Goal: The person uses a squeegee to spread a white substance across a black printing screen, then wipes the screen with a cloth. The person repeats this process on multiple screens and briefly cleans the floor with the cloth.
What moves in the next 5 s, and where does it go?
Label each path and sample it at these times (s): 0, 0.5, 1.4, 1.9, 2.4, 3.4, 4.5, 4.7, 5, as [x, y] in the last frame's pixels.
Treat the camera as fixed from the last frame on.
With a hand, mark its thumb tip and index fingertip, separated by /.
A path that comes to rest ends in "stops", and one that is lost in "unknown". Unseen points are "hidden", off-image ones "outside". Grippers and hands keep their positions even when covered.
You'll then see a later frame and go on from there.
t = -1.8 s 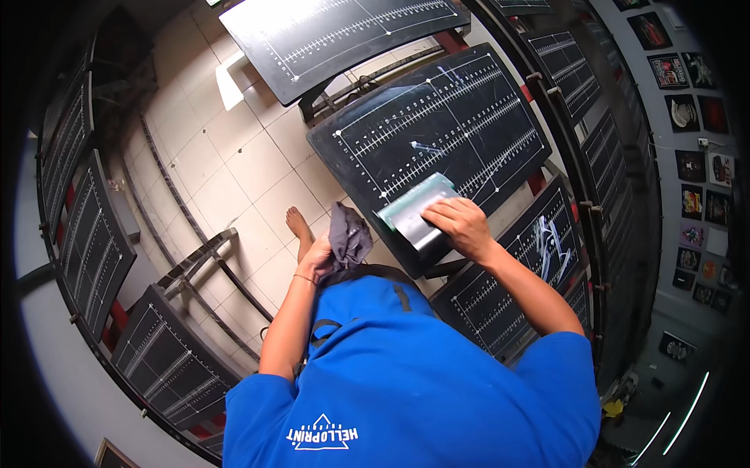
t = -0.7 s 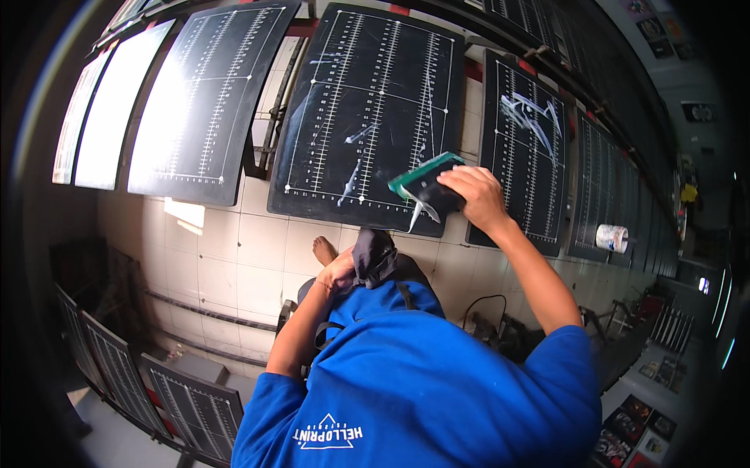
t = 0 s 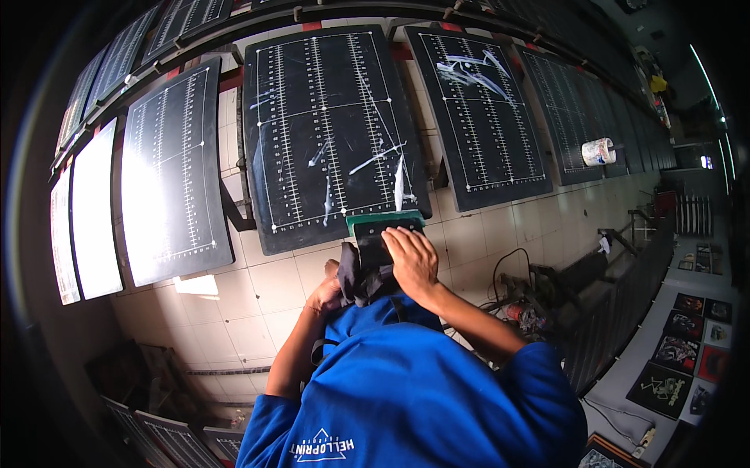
green-bladed squeegee with dark handle: [384, 236] [378, 139] [389, 163] [388, 202] [399, 211] [359, 197] [308, 242] [286, 195] [270, 78]
crumpled dark gray cloth: [357, 276] [381, 262] [374, 263] [393, 256] [387, 260] [335, 272] [296, 278] [289, 278] [279, 273]
left hand: [354, 277]/[367, 263] [376, 257]/[387, 248] [365, 263]/[377, 251] [392, 249]/[402, 241] [386, 244]/[397, 237] [332, 259]/[346, 256] [293, 268]/[308, 259] [284, 264]/[297, 254] [270, 262]/[284, 251]
right hand: [393, 246]/[388, 232] [393, 149]/[377, 135] [411, 173]/[399, 156] [407, 219]/[402, 196] [403, 238]/[405, 210] [353, 221]/[369, 215] [330, 262]/[310, 243] [304, 214]/[284, 190] [286, 78]/[275, 71]

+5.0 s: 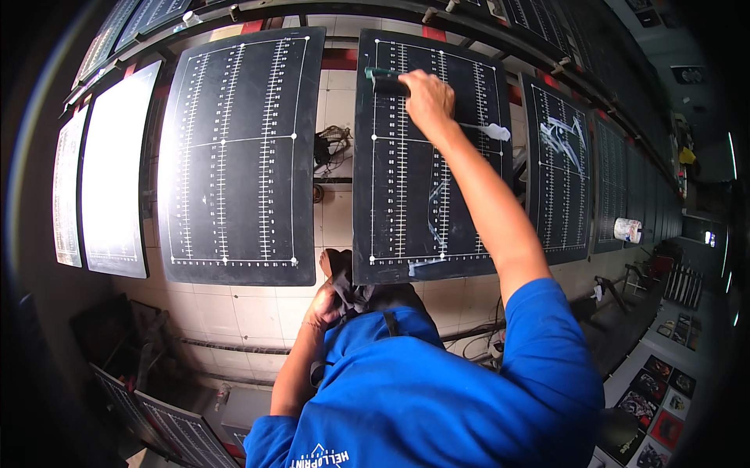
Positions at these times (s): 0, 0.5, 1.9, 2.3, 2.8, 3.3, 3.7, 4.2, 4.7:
green-bladed squeegee with dark handle: [395, 83] [399, 205] [382, 57] [382, 65] [382, 256] [394, 243] [421, 249] [489, 173] [479, 119]
crumpled dark gray cloth: [349, 289] [354, 278] [345, 287] [351, 292] [357, 289] [368, 285] [385, 281] [449, 280] [439, 285]
left hand: [344, 278]/[356, 266] [347, 262]/[366, 257] [338, 286]/[343, 274] [342, 292]/[348, 278] [348, 286]/[361, 272] [353, 281]/[368, 269] [371, 280]/[384, 267] [438, 278]/[448, 266] [429, 282]/[440, 272]
right hand: [415, 92]/[404, 78] [416, 223]/[402, 202] [407, 63]/[393, 51] [403, 69]/[389, 62] [393, 265]/[381, 256] [420, 234]/[401, 235] [442, 240]/[424, 248] [513, 165]/[499, 160] [497, 123]/[490, 118]

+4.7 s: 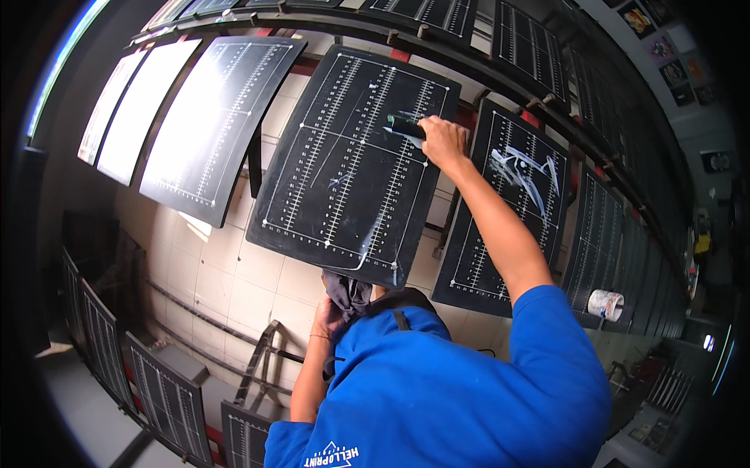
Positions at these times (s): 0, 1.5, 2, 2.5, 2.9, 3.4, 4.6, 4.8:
green-bladed squeegee with dark handle: [410, 128] [434, 159] [539, 207] [510, 246] [503, 256] [523, 272] [377, 225] [397, 167]
crumpled dark gray cloth: [346, 292] [305, 282] [281, 277] [282, 276] [283, 275] [282, 280] [352, 291] [350, 291]
left hand: [335, 284]/[352, 280] [294, 269]/[310, 266] [270, 270]/[284, 263] unknown
right hand: [429, 134]/[424, 128] [445, 164]/[438, 161] [548, 218]/[551, 214] [510, 262]/[524, 253] [505, 274]/[515, 271] [519, 293]/[533, 283] [397, 235]/[386, 221] [416, 181]/[413, 164]

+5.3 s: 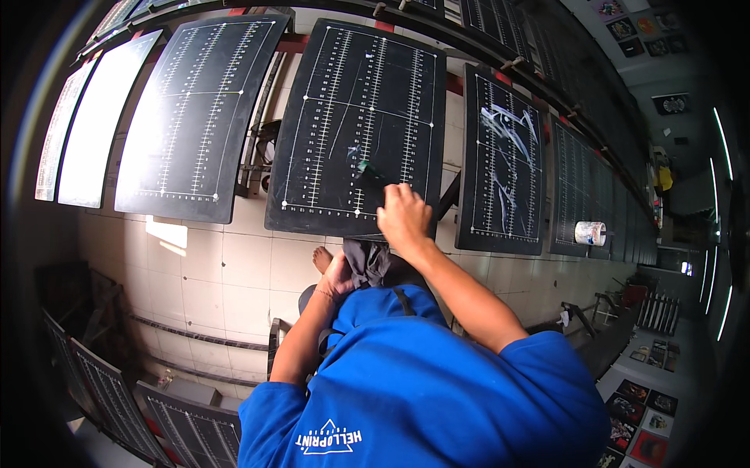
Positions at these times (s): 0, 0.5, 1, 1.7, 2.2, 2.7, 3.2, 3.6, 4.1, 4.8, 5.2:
green-bladed squeegee with dark handle: [377, 181] [357, 151] [483, 147] [541, 198] [542, 233] [466, 83] [335, 92] [369, 57] [360, 95] [377, 35] [413, 138]
crumpled dark gray cloth: [367, 261] [334, 257] [332, 263] [318, 268] [323, 263] [331, 271] [342, 275] [337, 271] [326, 284] [334, 288] [348, 273]
left hand: [352, 242]/[373, 245] [319, 245]/[344, 242] [311, 251]/[332, 243] [302, 257]/[321, 250] [313, 251]/[328, 245] [313, 267]/[331, 257] [325, 274]/[341, 262] [319, 267]/[337, 257] [309, 281]/[326, 270] [314, 287]/[329, 275] [327, 265]/[344, 257]
right hand: [382, 209]/[392, 195] [367, 148]/[362, 150] [495, 157]/[488, 151] [547, 201]/[551, 202] [546, 240]/[551, 241] [481, 96]/[481, 85] [352, 94]/[352, 92] [389, 70]/[387, 57] [384, 109]/[374, 102] [398, 39]/[387, 30] [437, 139]/[424, 129]

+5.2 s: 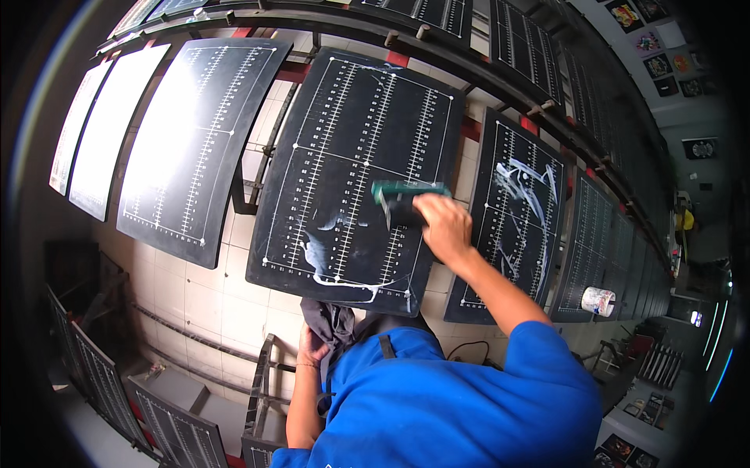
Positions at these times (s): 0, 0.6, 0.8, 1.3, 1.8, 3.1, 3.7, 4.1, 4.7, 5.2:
green-bladed squeegee with dark handle: [408, 202] [421, 182] [401, 266] [287, 228] [375, 289] [469, 188] [514, 260] [417, 298] [429, 212] [405, 265]
crumpled dark gray cloth: [329, 323] [332, 322] [341, 316] [347, 319] [383, 320] [398, 314] [394, 320] [391, 321] [392, 324] [389, 327]
left hand: [310, 312]/[328, 305] [316, 311]/[336, 307] [320, 302]/[343, 301] [327, 311]/[347, 303] [366, 315]/[385, 307] [388, 307]/[401, 302] [385, 311]/[404, 310] [379, 312]/[401, 312] [378, 316]/[397, 311] [375, 322]/[390, 313]
right hand: [435, 206]/[421, 193] [437, 208]/[433, 190] [422, 273]/[412, 258] [302, 220]/[292, 221] [393, 285]/[378, 287] [491, 199]/[486, 190] [521, 275]/[525, 260] [445, 308]/[443, 292] [444, 217]/[442, 197] [423, 263]/[424, 250]

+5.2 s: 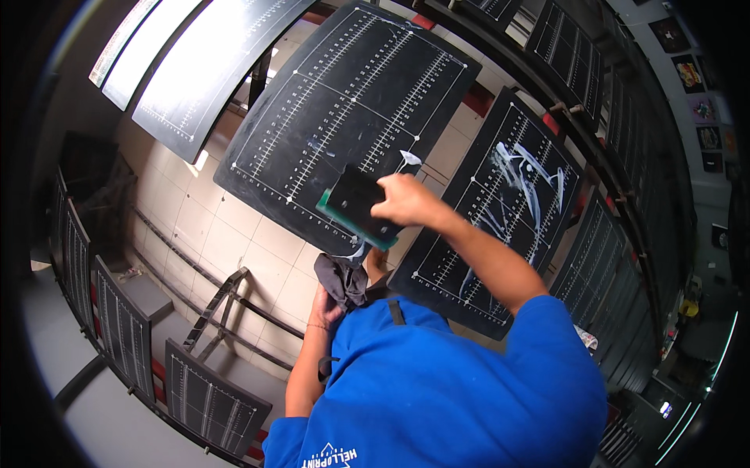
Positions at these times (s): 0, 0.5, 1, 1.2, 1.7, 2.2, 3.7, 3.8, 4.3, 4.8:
green-bladed squeegee with dark handle: [362, 206] [422, 106] [406, 78] [366, 150] [429, 71] [308, 155] [530, 215] [524, 213] [479, 225] [455, 266]
crumpled dark gray cloth: [341, 281] [345, 282] [343, 282] [340, 279] [301, 262] [295, 246] [311, 271] [308, 270] [289, 278] [293, 272]
left hand: [328, 270]/[348, 267] [331, 273]/[351, 268] [328, 272]/[347, 266] [327, 263]/[347, 260] [293, 242]/[316, 248] [286, 227]/[307, 237] [299, 259]/[319, 258] [294, 261]/[314, 260] [276, 267]/[297, 267] [282, 262]/[303, 262]
right hand: [380, 208]/[389, 198] [433, 108]/[437, 85] [421, 93]/[418, 87] [381, 145]/[380, 145] [439, 87]/[443, 76] [311, 166]/[322, 160] [526, 236]/[538, 226] [523, 224]/[534, 222] [484, 231]/[495, 234] [461, 279]/[481, 276]

